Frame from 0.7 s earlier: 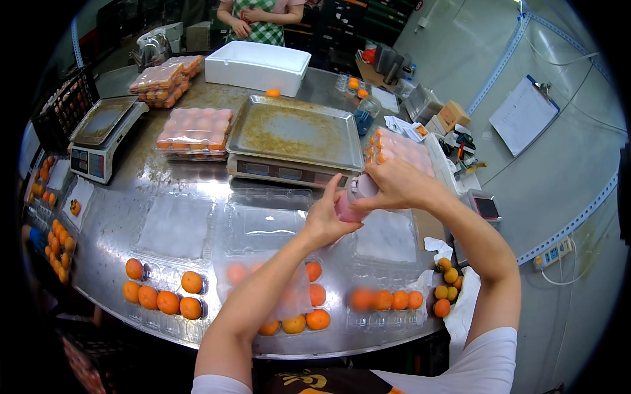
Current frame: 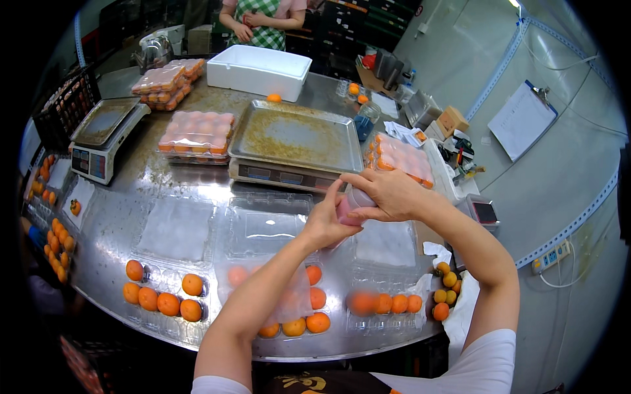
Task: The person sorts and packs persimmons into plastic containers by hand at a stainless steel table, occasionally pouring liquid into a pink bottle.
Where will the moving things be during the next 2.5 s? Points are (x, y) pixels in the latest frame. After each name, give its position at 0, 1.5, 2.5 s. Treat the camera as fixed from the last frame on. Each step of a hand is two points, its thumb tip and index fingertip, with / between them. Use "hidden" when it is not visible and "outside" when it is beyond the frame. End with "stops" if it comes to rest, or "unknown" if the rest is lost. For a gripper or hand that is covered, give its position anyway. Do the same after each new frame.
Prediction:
pink bottle with lid: (353, 204) (357, 203) (445, 151)
left hand: (358, 230)/(340, 180) (361, 230)/(338, 187) (280, 310)/(283, 283)
right hand: (354, 209)/(352, 182) (353, 214)/(373, 186) (453, 147)/(465, 122)

